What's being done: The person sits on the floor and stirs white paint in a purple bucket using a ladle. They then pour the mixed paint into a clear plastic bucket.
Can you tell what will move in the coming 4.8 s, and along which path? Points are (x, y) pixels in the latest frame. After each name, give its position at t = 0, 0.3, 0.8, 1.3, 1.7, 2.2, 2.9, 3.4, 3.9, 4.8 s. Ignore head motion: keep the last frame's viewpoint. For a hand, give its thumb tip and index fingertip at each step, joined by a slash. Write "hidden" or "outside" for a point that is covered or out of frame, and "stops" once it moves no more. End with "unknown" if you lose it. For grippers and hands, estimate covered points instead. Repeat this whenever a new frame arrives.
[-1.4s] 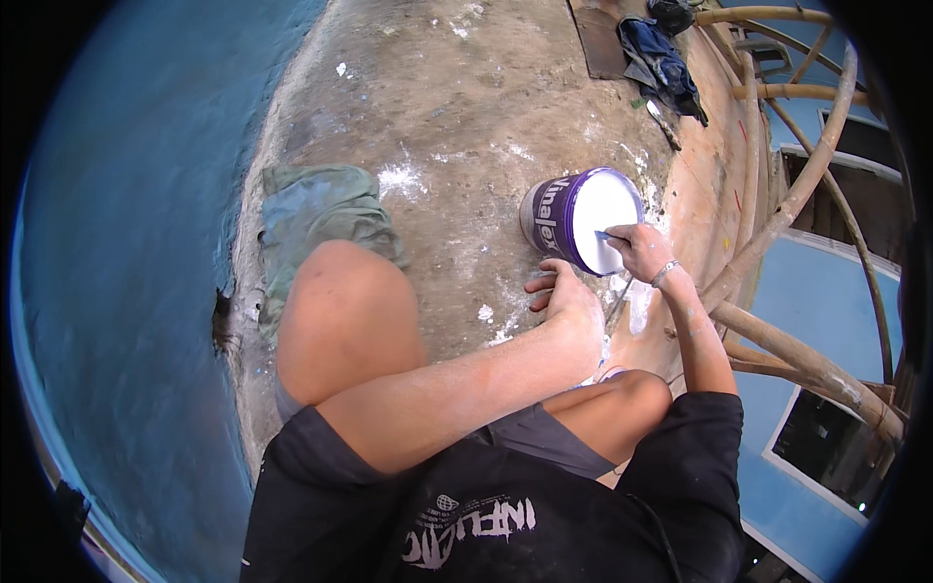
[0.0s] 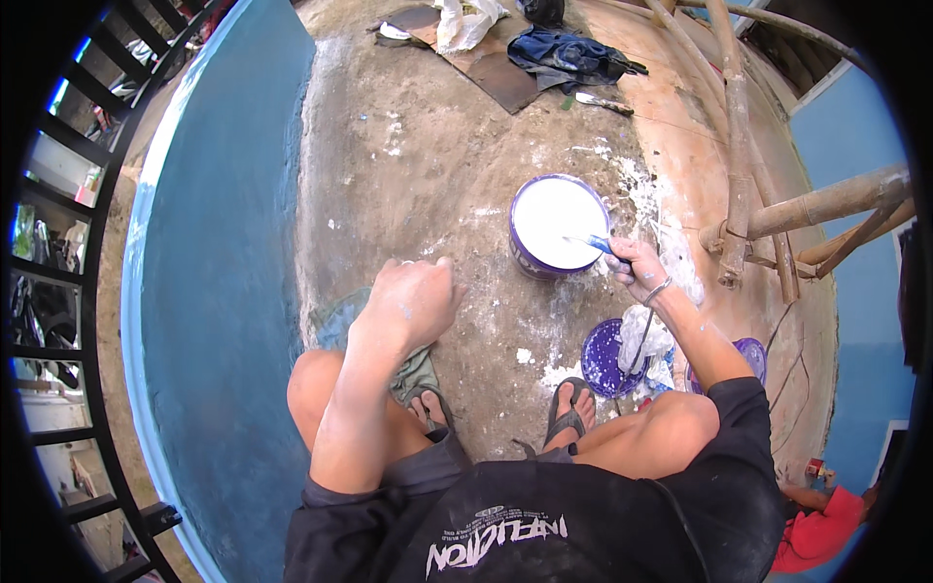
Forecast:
ladle with blue handle: (590, 240) (600, 245) (597, 245) (613, 237) (616, 233) (612, 248) (615, 255) (614, 250) (609, 243) (592, 254)
right hand: (610, 241)/(605, 246) (617, 248)/(608, 248) (608, 242)/(604, 243) (632, 227)/(639, 243) (636, 231)/(635, 240) (635, 241)/(635, 253) (644, 262)/(643, 271) (646, 261)/(647, 273) (637, 250)/(630, 256) (614, 251)/(610, 261)

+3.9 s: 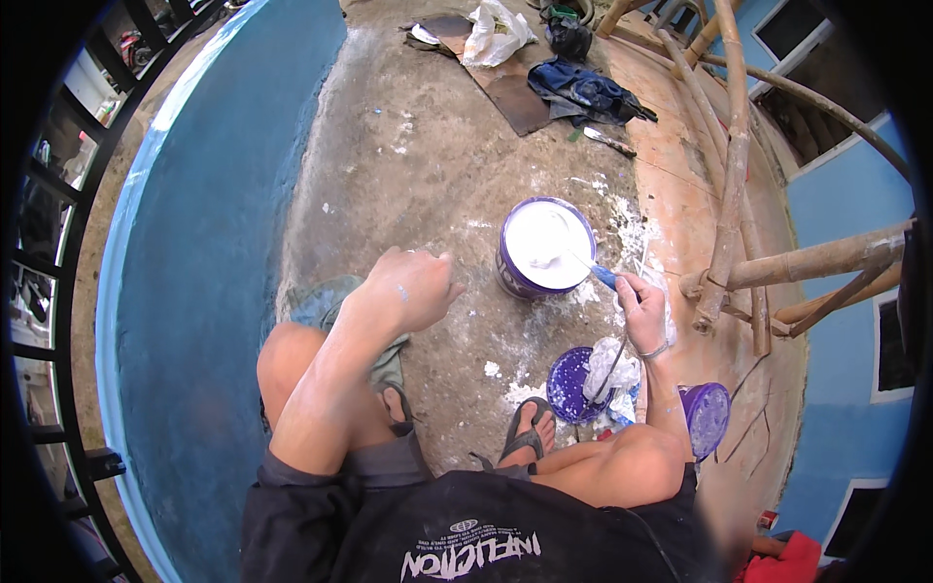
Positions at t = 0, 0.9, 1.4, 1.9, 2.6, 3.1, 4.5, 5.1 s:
ladle with blue handle: (592, 268) (573, 279) (585, 278) (602, 273) (596, 256) (590, 243) (615, 249) (592, 253)
left hand: (456, 288)/(430, 279) (453, 283)/(430, 275) (456, 284)/(433, 274) (457, 282)/(432, 275) (459, 295)/(457, 290) (520, 363)/(521, 345) (514, 379)/(519, 360) (503, 402)/(514, 380)
right hand: (618, 278)/(610, 283) (594, 278)/(589, 288) (611, 285)/(605, 290) (639, 290)/(629, 295) (635, 259)/(632, 283) (637, 248)/(637, 254) (663, 288)/(662, 278) (627, 272)/(625, 264)

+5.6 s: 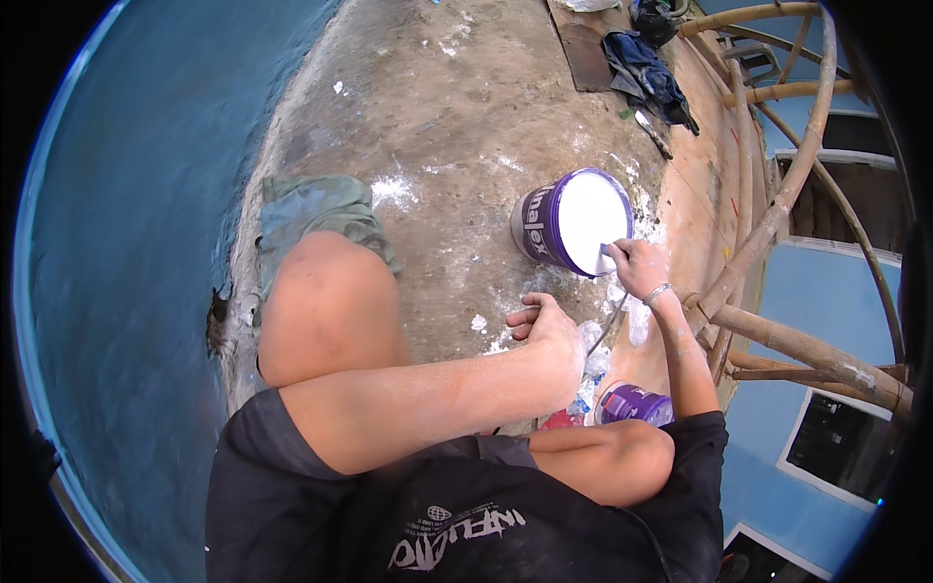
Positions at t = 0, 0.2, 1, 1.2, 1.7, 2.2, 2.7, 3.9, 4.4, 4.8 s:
ladle with blue handle: (605, 249) (597, 248) (611, 227) (600, 249) (618, 230) (660, 220) (602, 220) (604, 232) (636, 215) (602, 235)
left hand: (515, 382)/(523, 351) (526, 376)/(526, 348) (537, 369)/(538, 355) (534, 361)/(536, 347) (562, 245)/(553, 227) (555, 225)/(528, 198) (550, 229)/(523, 205) (542, 235)/(511, 214) (552, 240)/(518, 215) unknown
right hand: (609, 248)/(611, 251) (607, 242)/(608, 250) (619, 227)/(623, 234) (606, 244)/(609, 251) (613, 232)/(624, 232) (660, 220)/(660, 215) (610, 209)/(608, 217) (622, 215)/(616, 222) (635, 220)/(642, 218) (606, 227)/(604, 228)

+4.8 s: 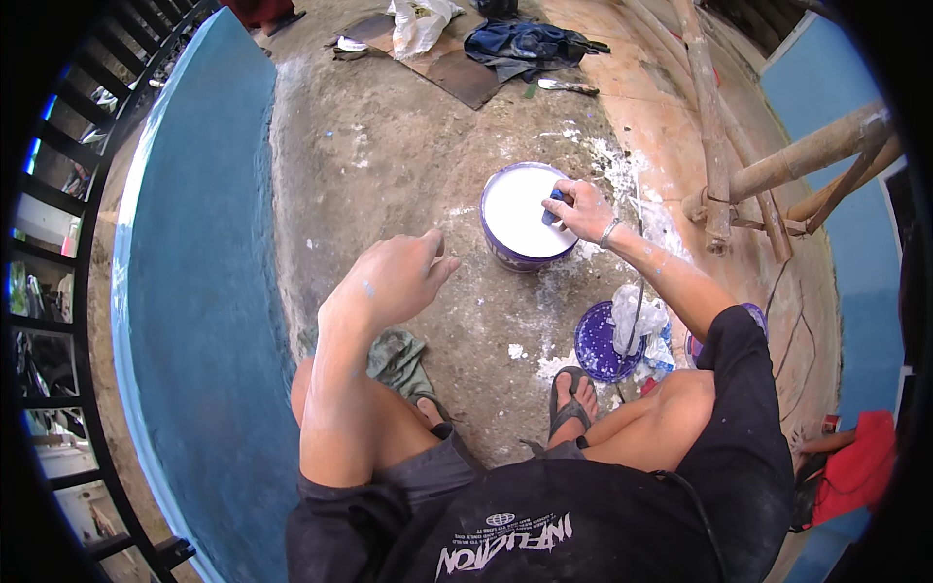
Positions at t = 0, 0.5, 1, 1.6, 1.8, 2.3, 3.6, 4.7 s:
ladle with blue handle: (551, 213) (565, 185) (556, 197) (555, 193) (561, 172) (559, 209) (543, 187) (564, 175)
right hand: (547, 204)/(551, 206) (597, 148)/(596, 159) (558, 201)/(561, 195) (578, 157)/(576, 168) (592, 138)/(590, 147) (581, 204)/(582, 200) (546, 183)/(565, 179) (575, 165)/(594, 162)

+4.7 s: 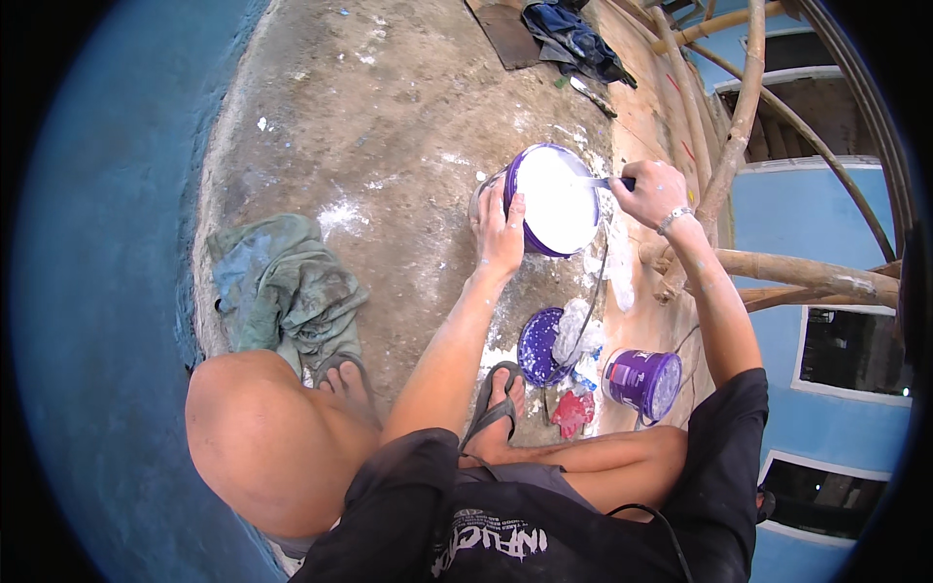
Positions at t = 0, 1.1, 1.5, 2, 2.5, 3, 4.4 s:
ladle with blue handle: (598, 182) (625, 200) (588, 228) (598, 230) (644, 205) (625, 202) (564, 218)
right hand: (617, 181)/(629, 186) (665, 227)/(675, 226) (595, 225)/(605, 230) (609, 226)/(607, 242) (693, 219)/(698, 238) (663, 233)/(673, 237) (575, 228)/(582, 217)

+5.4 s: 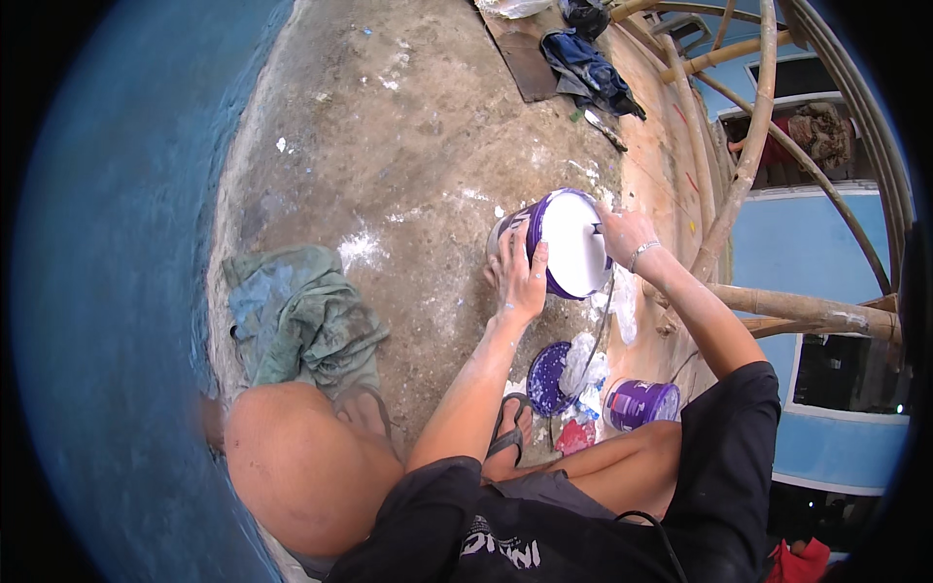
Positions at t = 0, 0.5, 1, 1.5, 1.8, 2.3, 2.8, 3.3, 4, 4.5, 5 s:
ladle with blue handle: (596, 229) (600, 241) (588, 272) (599, 242) (579, 225) (608, 273) (567, 264) (625, 250) (658, 268) (642, 263) (602, 265)
left hand: (544, 244)/(522, 223) (544, 244)/(522, 224) (544, 244)/(523, 224) (543, 244)/(521, 222) (542, 242)/(522, 222) (542, 243)/(523, 223) (541, 243)/(520, 222) (538, 245)/(520, 219) (521, 234)/(512, 215) stops
right hand: (599, 231)/(607, 218) (618, 251)/(605, 236) (585, 263)/(593, 282) (601, 243)/(603, 237) (583, 230)/(584, 216) (608, 266)/(617, 266) (578, 270)/(589, 264) (647, 255)/(649, 257) (683, 290)/(683, 288) (662, 272)/(660, 276) (607, 270)/(613, 275)

